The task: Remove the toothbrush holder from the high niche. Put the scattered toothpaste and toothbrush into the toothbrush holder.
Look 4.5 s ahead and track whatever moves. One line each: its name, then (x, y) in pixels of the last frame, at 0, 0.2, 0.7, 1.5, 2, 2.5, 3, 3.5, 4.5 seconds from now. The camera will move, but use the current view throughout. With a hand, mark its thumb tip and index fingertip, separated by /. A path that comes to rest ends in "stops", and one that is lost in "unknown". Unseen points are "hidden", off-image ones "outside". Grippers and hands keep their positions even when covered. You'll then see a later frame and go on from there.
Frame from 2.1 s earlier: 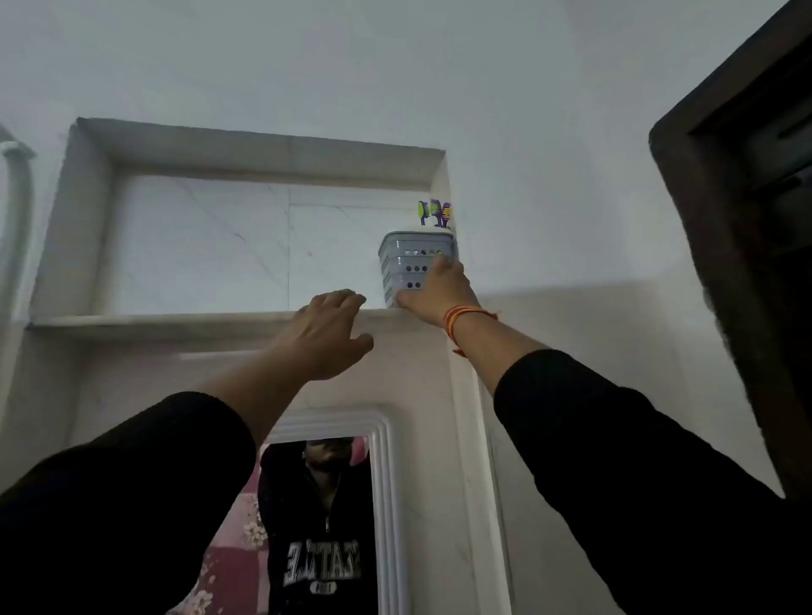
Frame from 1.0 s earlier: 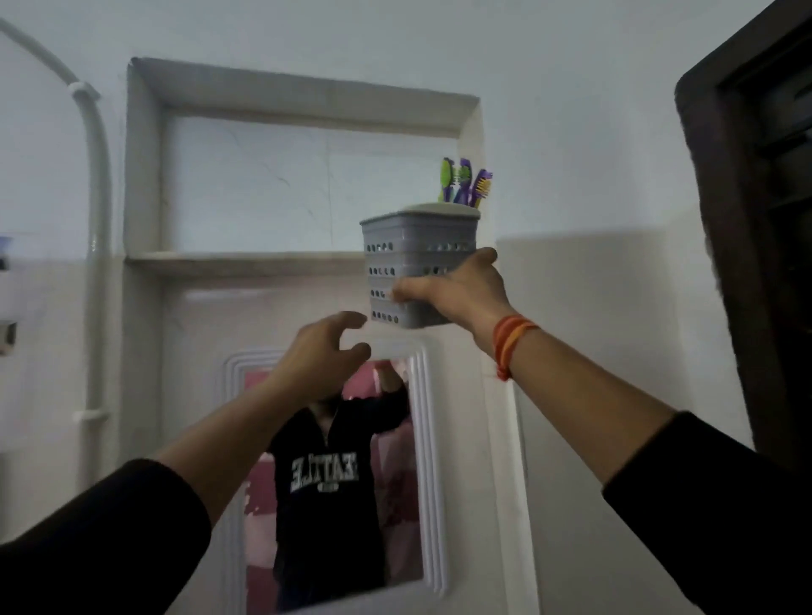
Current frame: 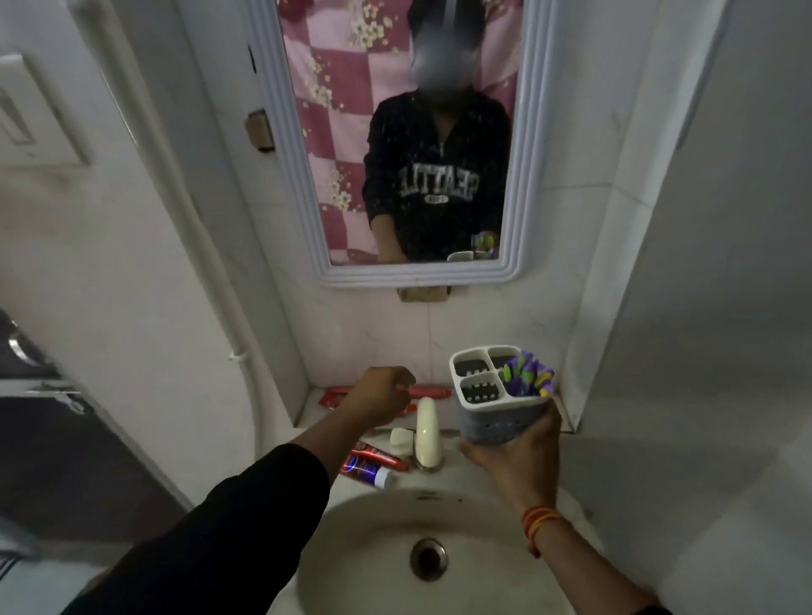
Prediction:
gray toothbrush holder: (499, 393) (494, 416) (483, 431) (483, 434) (482, 448) (486, 437) stops
wide red toothpaste tube: (337, 401) (337, 401) (356, 406) (459, 371) (493, 410) (505, 412) stops
slim red toothpaste tube: (425, 392) (425, 392) (425, 392) (425, 392) (427, 391) (429, 390) (435, 385) (491, 372) hidden
left hand: (406, 394)/(412, 382) (402, 407)/(407, 395) (391, 409)/(398, 400) (453, 381)/(471, 355) (503, 398)/(498, 384) (423, 394)/(423, 384) (446, 389)/(431, 383) (489, 365)/(487, 353) (369, 416)/(382, 413)
right hand: (458, 447)/(536, 395) (458, 468)/(527, 420) (447, 478)/(509, 444) (464, 474)/(494, 450) (463, 485)/(506, 438) (477, 477)/(500, 443) (491, 446)/(496, 437) (476, 469)/(498, 444) (474, 491)/(505, 446)

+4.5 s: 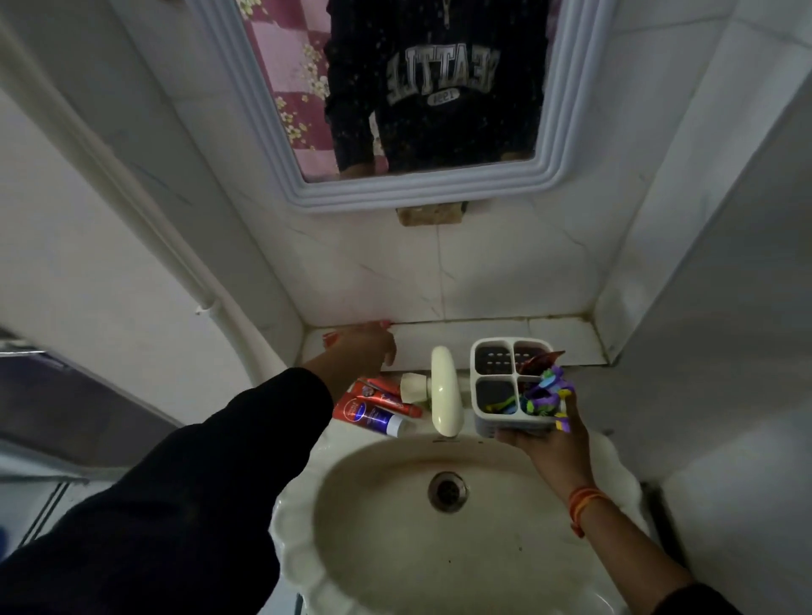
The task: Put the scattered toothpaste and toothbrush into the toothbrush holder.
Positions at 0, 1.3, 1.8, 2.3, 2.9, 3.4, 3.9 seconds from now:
slim red toothpaste tube: (358, 328) (484, 361) (491, 370) (491, 370) (491, 370) hidden hidden
slim red toothpaste tube: (332, 340) (332, 340) (342, 336) (349, 333) (416, 322) (491, 350) (493, 359)
left hand: (375, 364)/(389, 358) (489, 357)/(489, 345) (412, 329)/(415, 323) (367, 359)/(374, 333) (420, 328)/(414, 312) (497, 329)/(501, 319) (445, 334)/(450, 329)

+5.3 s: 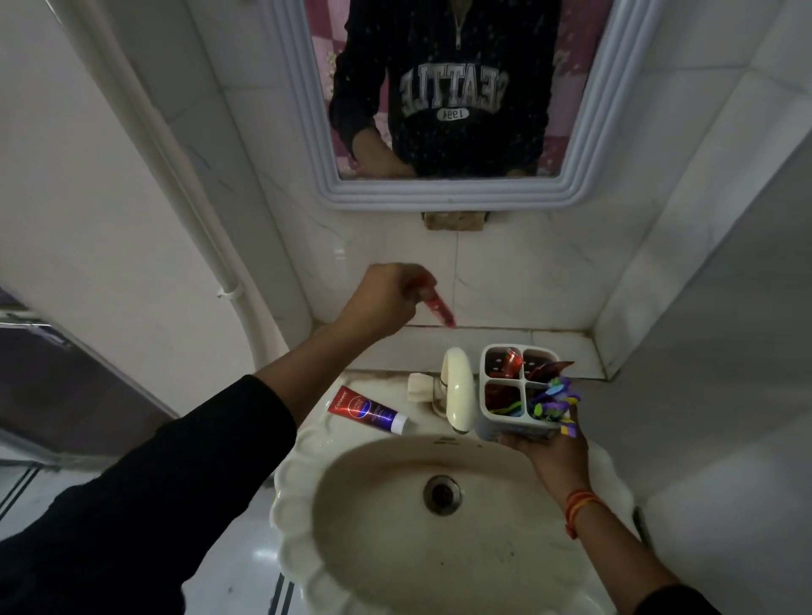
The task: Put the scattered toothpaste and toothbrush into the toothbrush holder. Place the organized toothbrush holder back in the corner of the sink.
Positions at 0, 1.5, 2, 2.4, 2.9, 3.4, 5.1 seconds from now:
gray toothbrush holder: (520, 388) (520, 390) (518, 390) (516, 405) (520, 399) (516, 394) (583, 328)
small red toothpaste tube: (434, 302) (505, 403) stops
red and blue tube with white cap: (367, 410) (373, 410) (455, 295) (525, 359) (502, 392) stops
left hand: (423, 290)/(430, 281) (359, 422)/(363, 394) (446, 281)/(451, 275) (535, 341)/(532, 339) (503, 367)/(502, 356) (526, 329)/(488, 344) (562, 293)/(576, 314)
right hand: (510, 436)/(532, 400) (506, 446)/(534, 399) (501, 439)/(535, 398) (498, 442)/(535, 392) (499, 442)/(530, 400) (503, 445)/(524, 408) (575, 362)/(597, 339)

